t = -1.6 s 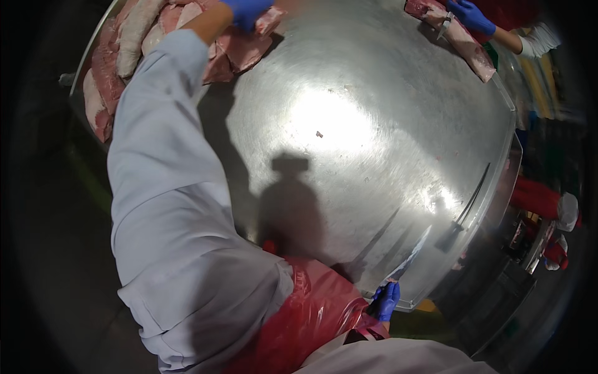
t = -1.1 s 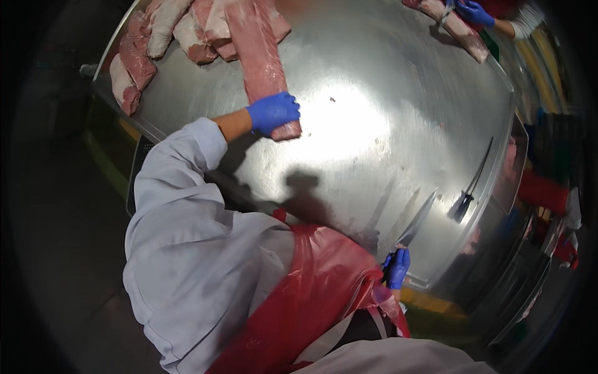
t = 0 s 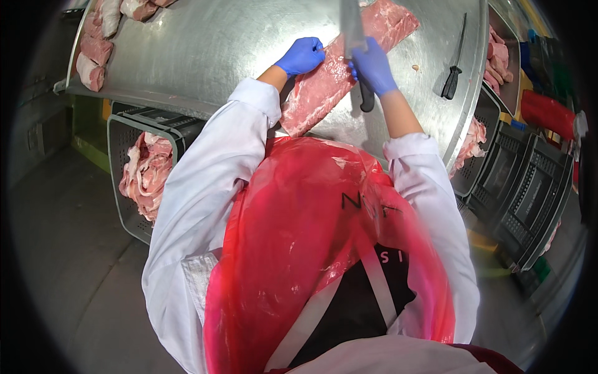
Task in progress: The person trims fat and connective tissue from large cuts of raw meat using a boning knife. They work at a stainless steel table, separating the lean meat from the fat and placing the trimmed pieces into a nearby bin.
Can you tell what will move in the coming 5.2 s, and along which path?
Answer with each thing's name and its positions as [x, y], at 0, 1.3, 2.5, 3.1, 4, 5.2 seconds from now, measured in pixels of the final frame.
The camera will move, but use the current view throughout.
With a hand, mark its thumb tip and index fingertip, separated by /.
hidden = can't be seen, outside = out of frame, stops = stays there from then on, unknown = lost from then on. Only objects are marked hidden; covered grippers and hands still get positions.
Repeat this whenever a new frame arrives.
black-handled boning knife: [355, 42] [261, 132] [426, 160] [436, 178] [399, 94] [369, 58]
long pork loin: [341, 65] [343, 70] [337, 65] [353, 77] [347, 55] [361, 56]
left hand: [324, 52]/[319, 54] [125, 138]/[133, 132] [310, 49]/[325, 43] [326, 66]/[343, 37] [359, 31]/outside [358, 37]/[371, 19]
right hand: [354, 49]/[356, 40] [278, 136]/[255, 121] [419, 171]/[435, 155] [429, 184]/[447, 172] [396, 88]/[407, 69] [364, 55]/[379, 38]

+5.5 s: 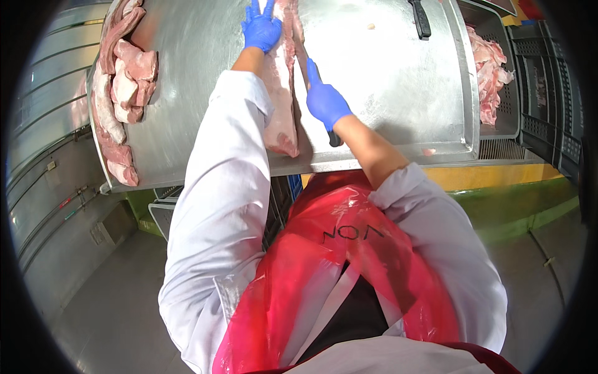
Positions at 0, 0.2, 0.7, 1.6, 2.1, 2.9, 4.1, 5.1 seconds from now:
black-handled boning knife: [312, 82] [322, 94] [297, 59] [353, 182] [422, 135] [287, 77] [287, 118] [324, 158]
long pork loin: [280, 65] [280, 65] [280, 65] [251, 75] [247, 89] stops
curved pink meat strip: [299, 33] [306, 24] [329, 27] stops
broad flat meat trimming: hidden hidden hidden hidden hidden [268, 72] [285, 127] [153, 204]
left hand: [277, 19]/outside [263, 22]/[240, 7] [276, 94]/[257, 69] [284, 75]/[248, 59] [242, 84]/[245, 79] [249, 79]/[248, 80] [272, 141]/[262, 128] [160, 258]/[148, 250]
right hand: [317, 92]/[316, 62] [328, 103]/[331, 75] [295, 68]/[298, 44] [363, 189]/[354, 157] [425, 152]/[432, 117] [293, 74]/[270, 69] [300, 119]/[277, 103] [354, 150]/[316, 142]

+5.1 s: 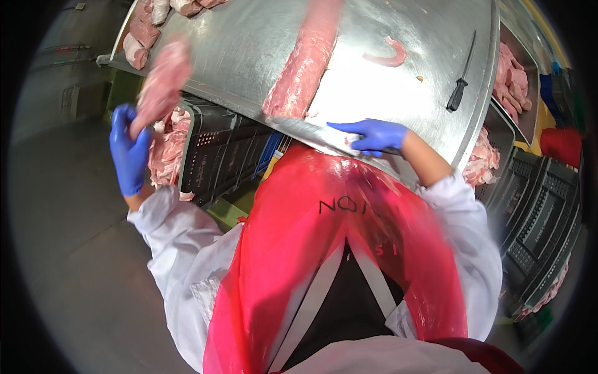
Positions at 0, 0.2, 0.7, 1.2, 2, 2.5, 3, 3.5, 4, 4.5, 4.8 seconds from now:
black-handled boning knife: [332, 138] [393, 131] [426, 133] [423, 131] [372, 80] [358, 36] [356, 67] [360, 40] [362, 124] [352, 62] [360, 132]
long pork loin: [308, 54] [308, 54] [308, 54] [308, 54] [308, 54] [308, 54] [308, 54] [308, 54] [335, 56] [331, 64] [324, 60]
curved pink meat strip: [395, 60] [395, 60] [403, 59] [298, 37] hidden hidden hidden hidden hidden hidden hidden
broad flat meat trimming: [163, 82] [145, 144] hidden hidden [172, 149] [172, 149] [172, 149] hidden hidden hidden hidden
left hand: [145, 126]/[140, 111] [145, 172]/[141, 166] [381, 75]/[389, 63] [280, 43]/[284, 33] [318, 59]/[309, 44] [343, 27]/[338, 8] [344, 26]/[338, 10] [342, 27]/[336, 8] [339, 27]/[332, 7] [331, 28]/[323, 9] [324, 23]/[316, 4]
right hand: [357, 146]/[333, 124] [397, 142]/[390, 112] [420, 149]/[434, 127] [418, 153]/[431, 130] [369, 86]/[373, 76] [353, 26]/[361, 15] [357, 74]/[363, 50] [355, 33]/[363, 15] [360, 131]/[371, 104] [354, 60]/[357, 40] [361, 149]/[368, 120]

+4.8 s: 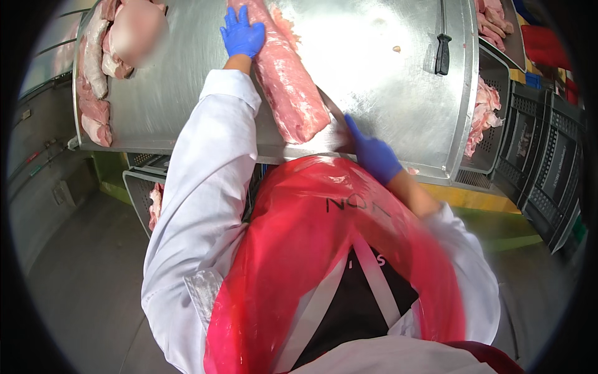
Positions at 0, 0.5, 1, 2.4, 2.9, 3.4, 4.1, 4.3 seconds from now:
black-handled boning knife: [348, 131] [411, 120] [422, 145] [433, 137] [441, 153] [436, 134] [406, 75] [389, 78]
long pork loin: [278, 67] [255, 71] [246, 59] [325, 68] [290, 56] [307, 68] [299, 65] [296, 66]
small fatty meat scrap: [285, 28] [285, 28] [316, 15] hidden hidden hidden hidden hidden
left hand: [260, 22]/[242, 6] [260, 34]/[253, 17] [316, 12]/[318, 10] [330, 102]/[311, 59] [358, 27]/[351, 10] [384, 61]/[384, 51] [367, 48]/[358, 43] [368, 46]/[361, 46]
right hand: [354, 148]/[352, 115] [413, 145]/[423, 114] [421, 164]/[432, 138] [432, 156]/[445, 129] [438, 167]/[455, 144] [433, 148]/[448, 125] [401, 82]/[416, 55] [393, 86]/[398, 56]

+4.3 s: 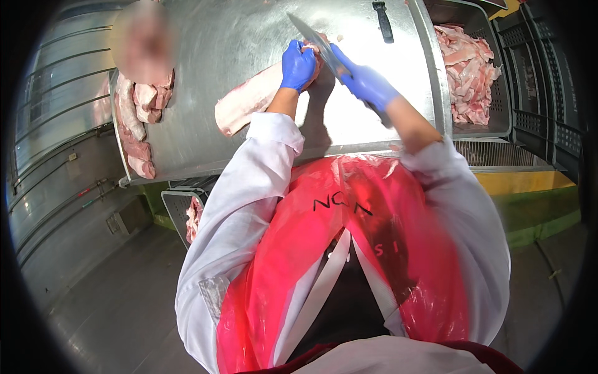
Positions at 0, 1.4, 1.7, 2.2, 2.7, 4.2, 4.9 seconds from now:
black-handled boning knife: [336, 65] [310, 72] [297, 72] [277, 105] [256, 110] hidden [396, 108]
long strip of white fat: [312, 49] [291, 56] [276, 60] [243, 77] [234, 93] hidden [317, 111]
left hand: [311, 47]/[308, 50] [312, 39]/[310, 38] [294, 40]/[293, 39] [255, 46]/[252, 47] [244, 73]/[238, 71] [167, 127]/[170, 123] [363, 84]/[358, 73]
right hand: [343, 71]/[336, 43] [308, 88]/[307, 81] [299, 88]/[298, 75] [282, 117]/[282, 104] [252, 119]/[255, 105] [256, 171]/[242, 153] [399, 112]/[397, 83]

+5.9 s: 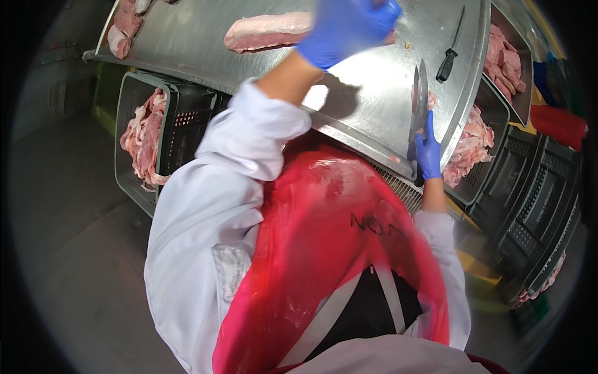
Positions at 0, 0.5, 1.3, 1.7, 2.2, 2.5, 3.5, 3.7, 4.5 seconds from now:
black-handled boning knife: [422, 117] [406, 122] [364, 79] [393, 130] [431, 196] [444, 187] [365, 63] [337, 13] [333, 73]
long pork loin: [304, 28] [304, 28] [304, 28] [304, 28] [304, 28] [304, 28] [304, 28] [317, 35] [340, 38]
long strip of white fat: [331, 79] [321, 75] [311, 84] [507, 91] hidden hidden hidden hidden hidden
small rounded pink meat piece: [426, 98] [423, 100] [423, 100] [423, 100] [422, 98] [397, 85] hidden hidden hidden
left hand: [393, 14]/outside [293, 85]/[280, 64] [346, 94]/[345, 90] [485, 100]/[503, 81] [420, 98]/[409, 77] [397, 91]/[398, 89] [186, 64]/[178, 49] [269, 29]/[270, 11] [339, 33]/[315, 15]
right hand: [420, 135]/[432, 112] [408, 132]/[418, 106] [371, 95]/[366, 67] [395, 143]/[400, 116] [423, 203]/[444, 194] [429, 198]/[450, 189] [356, 80]/[375, 59] [334, 22]/[355, 7] [330, 79]/[349, 57]

